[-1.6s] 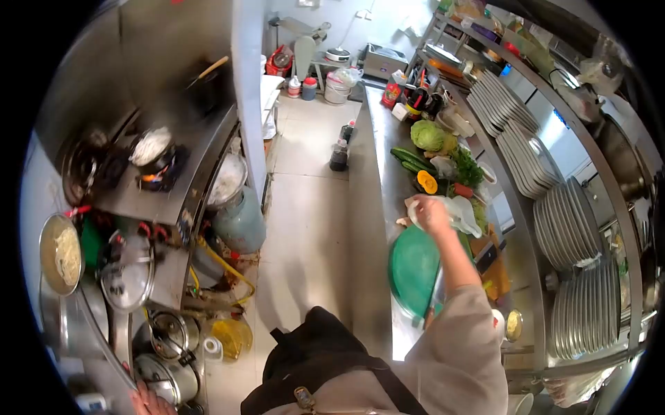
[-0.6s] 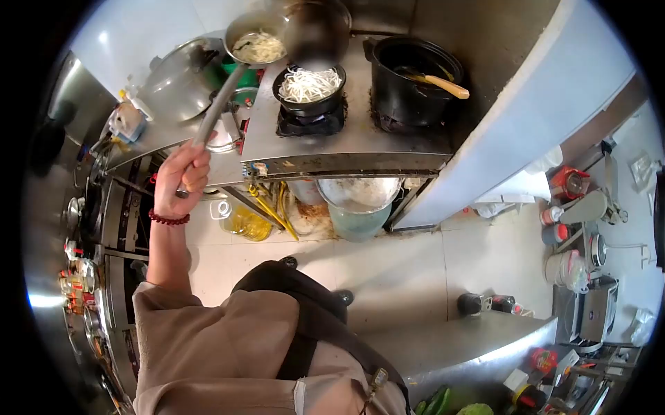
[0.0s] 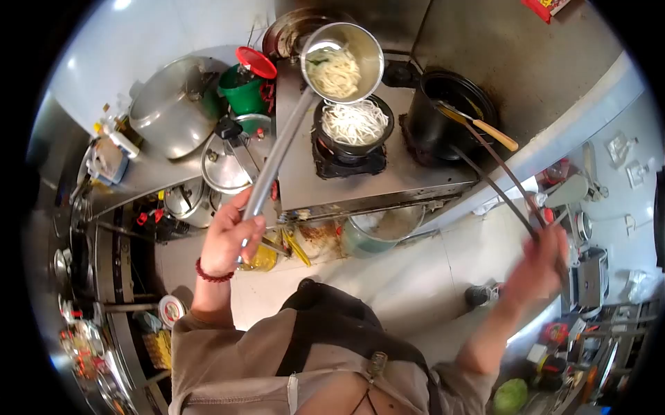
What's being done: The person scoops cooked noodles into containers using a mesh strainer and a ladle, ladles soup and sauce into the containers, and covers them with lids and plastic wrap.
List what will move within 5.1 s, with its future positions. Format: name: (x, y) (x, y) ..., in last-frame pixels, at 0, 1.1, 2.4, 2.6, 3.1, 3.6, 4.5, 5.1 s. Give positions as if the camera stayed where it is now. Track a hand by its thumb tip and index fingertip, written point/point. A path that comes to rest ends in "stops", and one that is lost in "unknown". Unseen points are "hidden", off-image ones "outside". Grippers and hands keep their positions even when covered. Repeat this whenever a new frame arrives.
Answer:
long-handled steel ladle: (308, 98) (274, 84) (263, 84) (264, 90) (253, 64) (207, 82) (177, 119) (176, 124)
pair of long dark chopsticks: (509, 189) (376, 116) (385, 65) (374, 40) (394, 107) (387, 141) (345, 106) (329, 95)
left hand: (260, 220)/(265, 190) (234, 175)/(247, 157) (229, 168)/(236, 160) (225, 175)/(232, 165) (221, 142)/(231, 135) (169, 182)/(188, 161) (155, 213)/(168, 195) (154, 214)/(166, 196)
right hand: (550, 241)/(555, 235) (400, 111)/(397, 107) (422, 81)/(419, 82) (407, 41)/(403, 44) (426, 103)/(421, 103) (410, 135)/(401, 137) (345, 89)/(345, 101) (329, 75)/(333, 85)

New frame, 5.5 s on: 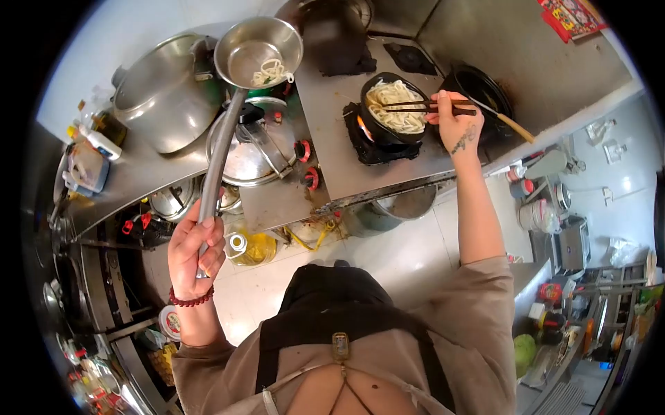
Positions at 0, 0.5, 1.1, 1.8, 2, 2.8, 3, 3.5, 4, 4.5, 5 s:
long-handled steel ladle: (239, 98) (248, 87) (270, 198) outside outside outside outside hidden hidden hidden hidden
pair of long dark chopsticks: (424, 106) (518, 280) hidden hidden hidden hidden hidden hidden hidden hidden hidden
left hand: (208, 219)/(219, 193) (185, 212)/(190, 223) (259, 359)/(265, 315) outside outside outside outside outside unknown
right hand: (448, 92)/(440, 98) (508, 286)/(513, 281) (460, 348)/(466, 339) (320, 286)/(320, 282) (258, 298)/(260, 296) outside outside outside outside unknown

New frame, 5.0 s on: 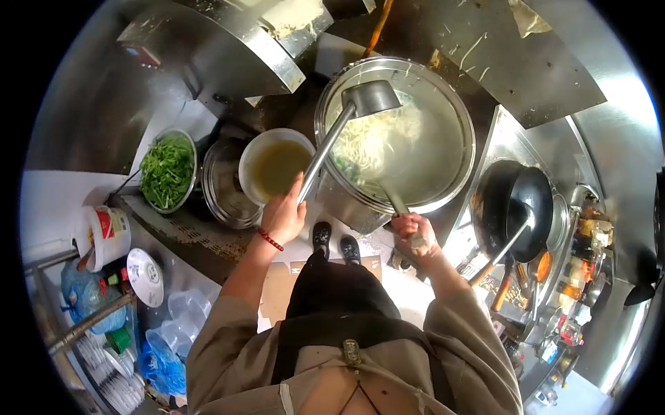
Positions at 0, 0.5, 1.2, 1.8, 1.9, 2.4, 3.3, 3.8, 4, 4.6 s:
long-handled steel ladle: (347, 112) (331, 88) (345, 73) (332, 77) (331, 79) (325, 76) (322, 80) (352, 143) (363, 129) (394, 242)
long-handled mesh strainer: (384, 182) (376, 165) (427, 176) (440, 179) (433, 173) (459, 177) (447, 184) (502, 174) (489, 194) (434, 263)
left hand: (302, 204)/(298, 173) (283, 189)/(280, 159) (296, 182)/(290, 151) (290, 184)/(282, 156) (291, 184)/(284, 157) (289, 183)/(282, 156) (292, 185)/(284, 157) (346, 189)/(345, 187) (359, 200)/(357, 199) (330, 318)/(320, 290)
right hand: (405, 216)/(402, 218) (398, 226)/(391, 225) (420, 291)/(416, 283) (412, 291)/(409, 283) (418, 283)/(412, 278) (450, 306)/(441, 287) (445, 305)/(436, 292) (494, 349)/(485, 325) (480, 324)/(480, 313) (461, 307)/(461, 308)

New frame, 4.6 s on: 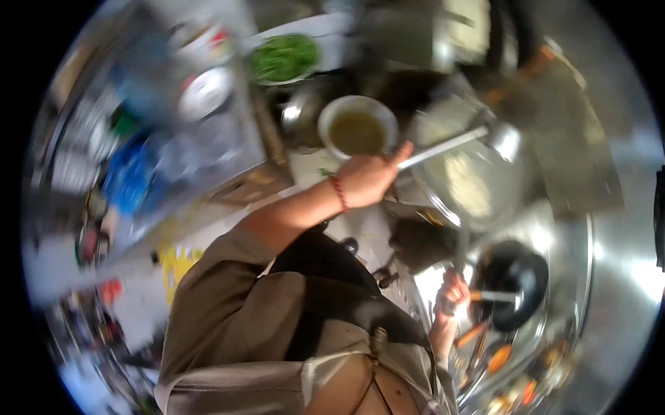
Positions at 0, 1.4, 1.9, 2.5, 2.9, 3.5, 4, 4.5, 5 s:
long-handled steel ladle: (478, 133) (154, 156) (140, 157) (255, 106) (378, 104) (435, 111) (447, 103) (455, 95) (461, 87)
long-handled mesh strainer: (464, 218) (205, 148) (193, 133) (464, 181) (466, 167) (481, 176) (481, 175) (482, 178) (478, 182)
left hand: (380, 179)/(401, 145) (169, 222)/(167, 212) (160, 225)/(159, 213) (219, 195)/(229, 178) (332, 175)/(340, 162) (378, 148)/(387, 143) (392, 130)/(400, 130) (404, 121)/(406, 119) (412, 117)/(412, 116)
right hand: (460, 280)/(460, 280) (224, 252)/(231, 243) (216, 252)/(222, 240) (430, 241)/(426, 251) (449, 181)/(451, 187) (456, 221)/(456, 225) (452, 219)/(451, 220) (450, 226)/(449, 221) (445, 232)/(443, 226)

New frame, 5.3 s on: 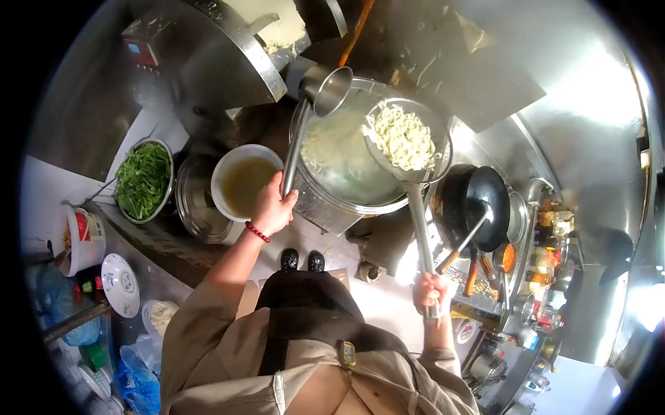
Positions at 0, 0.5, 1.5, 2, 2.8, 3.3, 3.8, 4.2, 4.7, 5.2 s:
long-handled steel ladle: (304, 109) (350, 133) (272, 264) outside (153, 412) (153, 381) (244, 227) (292, 179) (319, 146) (322, 136)
long-handled mesh strainer: (412, 181) (433, 167) (426, 248) (170, 391) (156, 387) (237, 324) (378, 191) (373, 159) (397, 164) (398, 173)
left hand: (296, 192)/(292, 181) (340, 171)/(338, 172) (306, 321)/(301, 318) outside outside outside/(200, 410) (274, 338)/(262, 316) (305, 287)/(295, 267) (300, 253)/(299, 232) (300, 233)/(300, 217)
right hand: (435, 275)/(428, 273) (456, 288)/(446, 275) (465, 327)/(455, 319) outside/(280, 408) (245, 412)/(241, 406) (325, 392)/(321, 379) (374, 211)/(371, 215) (380, 203)/(384, 206) (407, 234)/(407, 232) (404, 238)/(406, 241)

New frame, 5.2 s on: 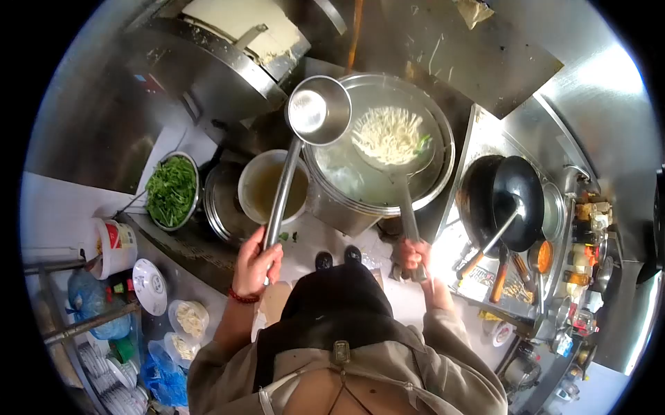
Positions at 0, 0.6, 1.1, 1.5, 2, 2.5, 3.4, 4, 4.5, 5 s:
long-handled steel ladle: (295, 147) (322, 136) (348, 169) (377, 203) (244, 400) outside (149, 406) (149, 398) (153, 380) (171, 357)
long-handled mesh strainer: (399, 172) (411, 190) (440, 167) (464, 202) (372, 274) (158, 395) (150, 390) (164, 348) (244, 230) (265, 199)
left hand: (279, 247)/(282, 230) (317, 204)/(311, 189) (348, 205)/(344, 208) (359, 232)/(341, 243) (269, 394)/(267, 394) outside outside outside outside/(206, 411) (220, 409)/(215, 399)
right hand: (410, 243)/(412, 247) (415, 282)/(414, 278) (426, 285)/(434, 272) (446, 280)/(450, 274) (439, 337)/(421, 331) outside outside/(205, 407) (250, 405)/(244, 392) (266, 244)/(267, 245) (308, 236)/(309, 229)

